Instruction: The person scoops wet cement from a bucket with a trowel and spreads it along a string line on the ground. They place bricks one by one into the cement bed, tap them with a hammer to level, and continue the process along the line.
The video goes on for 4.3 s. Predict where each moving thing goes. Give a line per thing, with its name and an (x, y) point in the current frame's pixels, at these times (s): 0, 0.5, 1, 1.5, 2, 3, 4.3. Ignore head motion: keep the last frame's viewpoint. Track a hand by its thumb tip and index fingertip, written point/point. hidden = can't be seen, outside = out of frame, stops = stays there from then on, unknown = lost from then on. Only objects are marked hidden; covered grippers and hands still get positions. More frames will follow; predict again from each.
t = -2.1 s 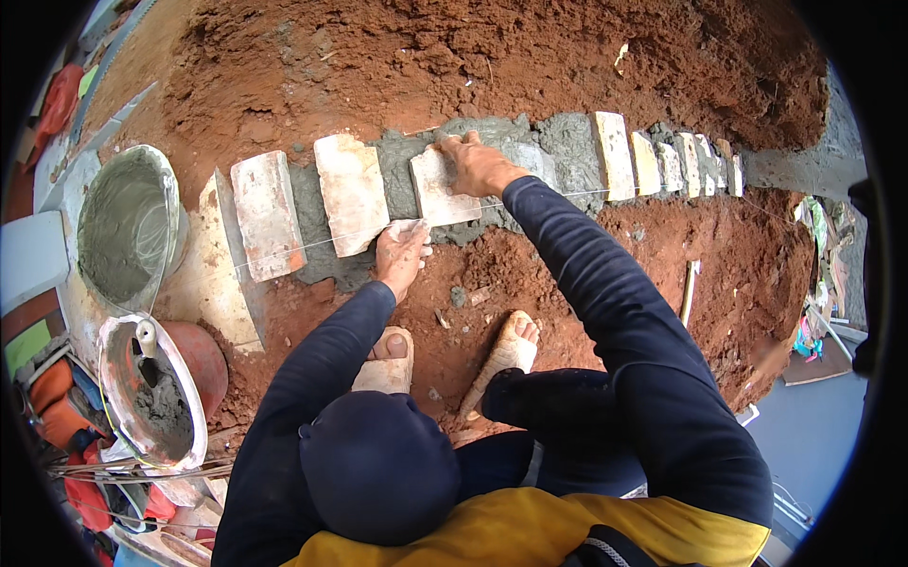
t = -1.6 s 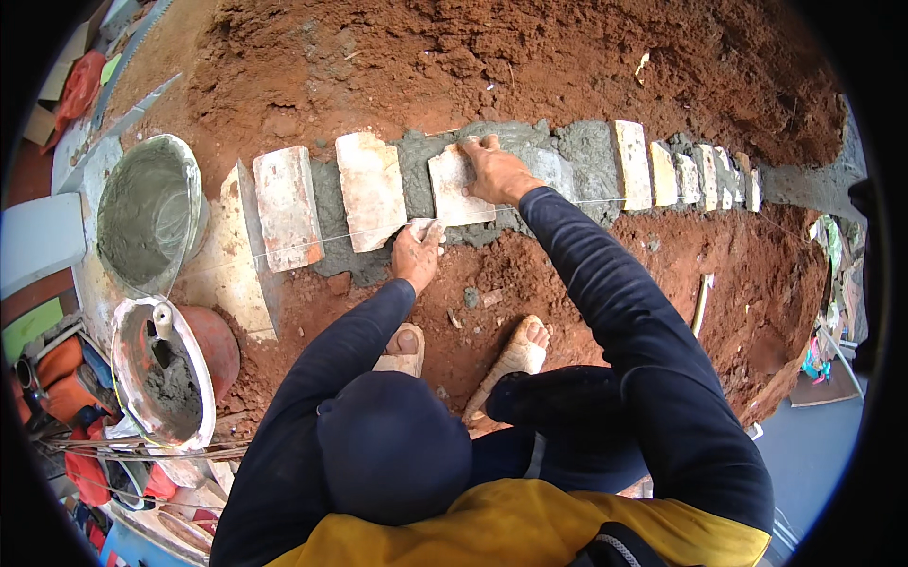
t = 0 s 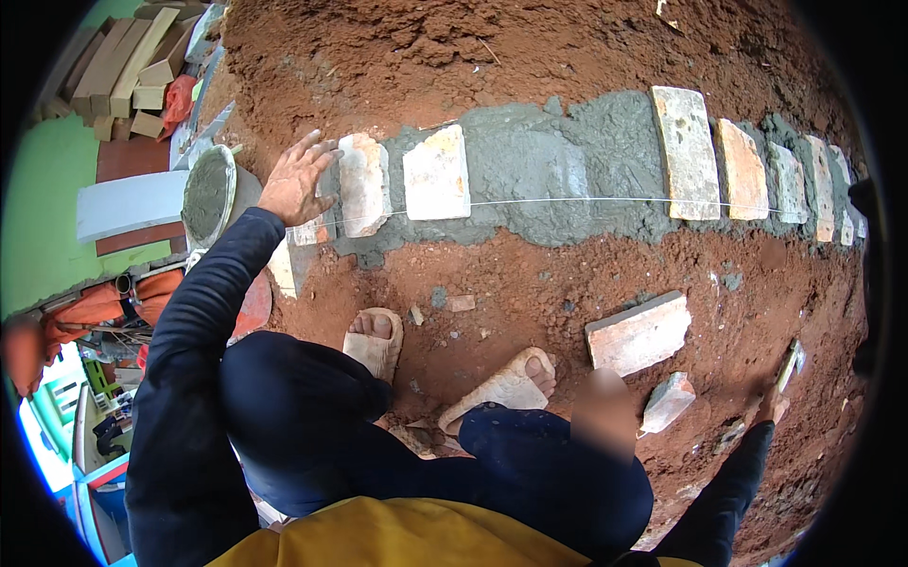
wooden-handled hatchet hammer: (789, 369) (632, 279) (345, 222) (339, 209) (365, 221) (383, 207) (441, 175)
left hand: (330, 199)/(334, 153) (428, 225)/(434, 137) (435, 222)/(452, 144) (433, 221)/(449, 142) (450, 175)/(454, 135) (445, 160)/(462, 137) (442, 161)/(455, 144)
right hand: (775, 381)/(774, 390) (702, 234)/(713, 190) (422, 208)/(420, 186) (408, 204)/(403, 183) (432, 208)/(431, 191) (416, 205)/(418, 196) (423, 186)/(437, 175)

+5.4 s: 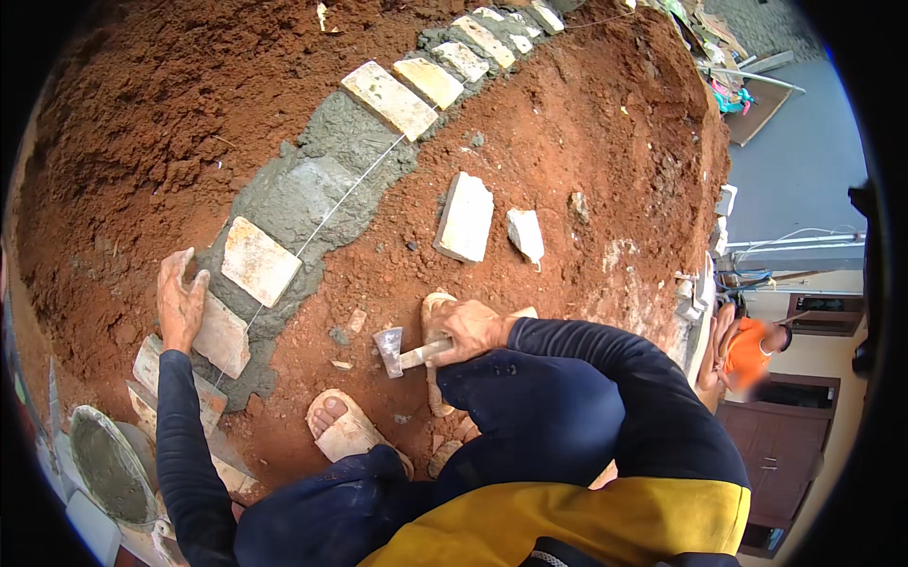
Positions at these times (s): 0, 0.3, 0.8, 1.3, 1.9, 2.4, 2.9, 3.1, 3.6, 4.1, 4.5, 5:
wooden-handled hatchet hammer: (426, 352) (448, 331) (448, 331) (448, 331) (448, 331) (448, 331) (448, 331) (448, 334) (440, 170) (362, 163) (356, 163) (346, 152)
long whitish brick: (464, 217) (461, 216) (309, 165) (260, 179) (295, 189) (299, 192) (303, 197) stops
left hand: (203, 276)/(191, 251) (215, 251)/(207, 221) (289, 133)/(275, 132) (225, 153)/(222, 147) (260, 163)/(258, 161) (265, 164)/(266, 163) (267, 170)/(252, 159) (284, 194)/(258, 161) stops
right hand: (431, 346)/(432, 318) (445, 221)/(493, 196) (319, 215)/(320, 119) (351, 203)/(339, 199) (354, 181)/(350, 168) (359, 186)/(356, 174) (390, 239)/(406, 236) (450, 357)/(442, 324) (419, 209)/(420, 192) (342, 192)/(334, 176) (339, 190)/(333, 175) (328, 186)/(322, 172)

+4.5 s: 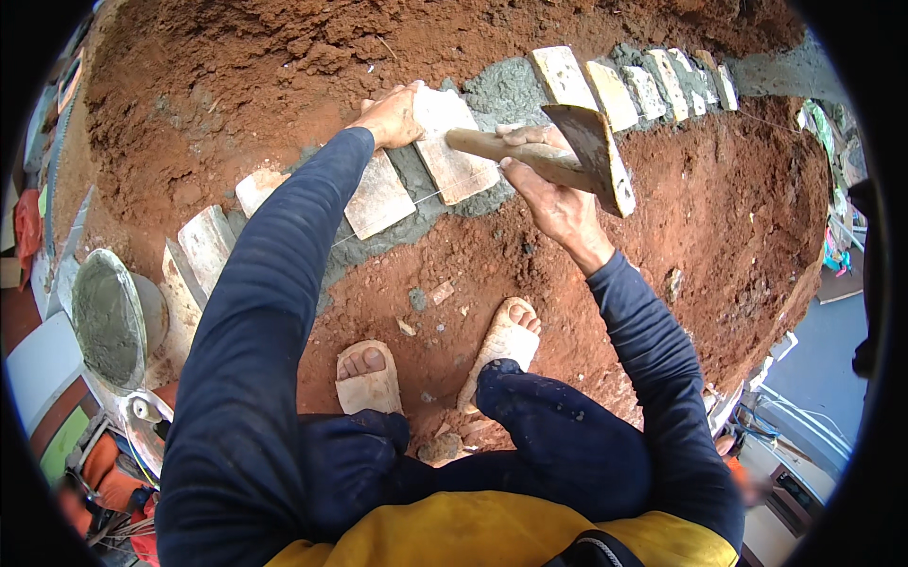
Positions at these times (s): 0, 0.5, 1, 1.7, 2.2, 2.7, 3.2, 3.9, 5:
wooden-handled hatchet hammer: (548, 160) (538, 140) (549, 123) (558, 150) (543, 152) (543, 124) (556, 165) (507, 281) hidden
left hand: (423, 134)/(415, 83) (422, 131)/(416, 82) (420, 129)/(414, 91) (423, 135)/(413, 84) (424, 135)/(414, 88) (421, 131)/(412, 83) (430, 137)/(418, 83) (398, 136)/(385, 73) (288, 512)/(258, 515)
right hand: (505, 169)/(505, 150) (493, 157)/(492, 139) (501, 134)/(502, 121) (511, 158)/(514, 138) (495, 161)/(496, 144) (501, 136)/(504, 122) (513, 165)/(519, 149) (513, 316)/(519, 299) (468, 103)/(476, 100)

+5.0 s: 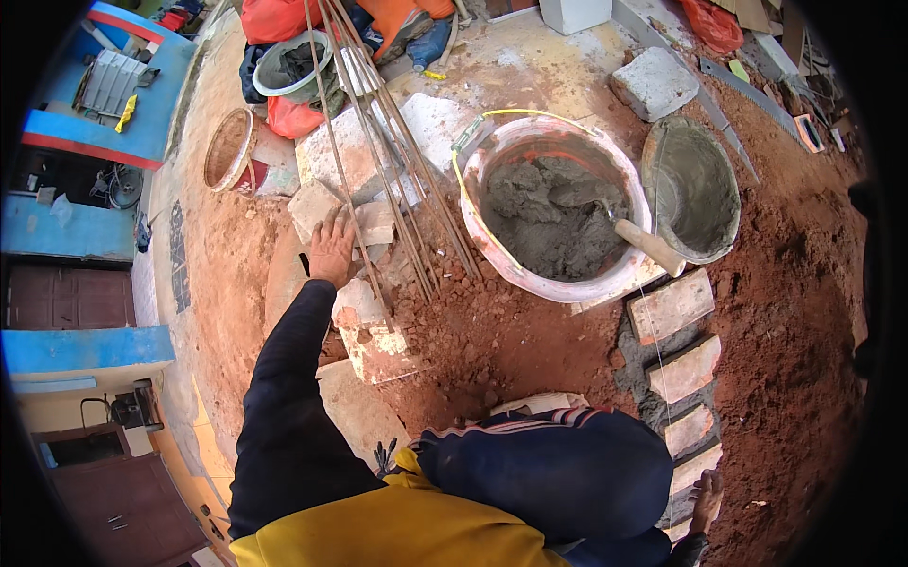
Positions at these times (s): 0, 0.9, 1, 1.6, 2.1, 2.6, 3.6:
squarish white brick piece: (318, 213) hidden hidden (723, 491) (691, 493) (681, 492) (681, 494)
left hand: (355, 254)/(354, 213) (248, 177)/(269, 163) (323, 131)/(352, 102) (722, 492)/(732, 474) (693, 490)/(696, 480) (685, 486)/(687, 465) (688, 491)/(707, 480)
right hand: (708, 475)/(705, 476) (721, 501)/(716, 492) (746, 515)/(743, 504) (664, 499)/(664, 494) (665, 510)/(673, 515) (661, 506)/(664, 509) (618, 524)/(620, 521)

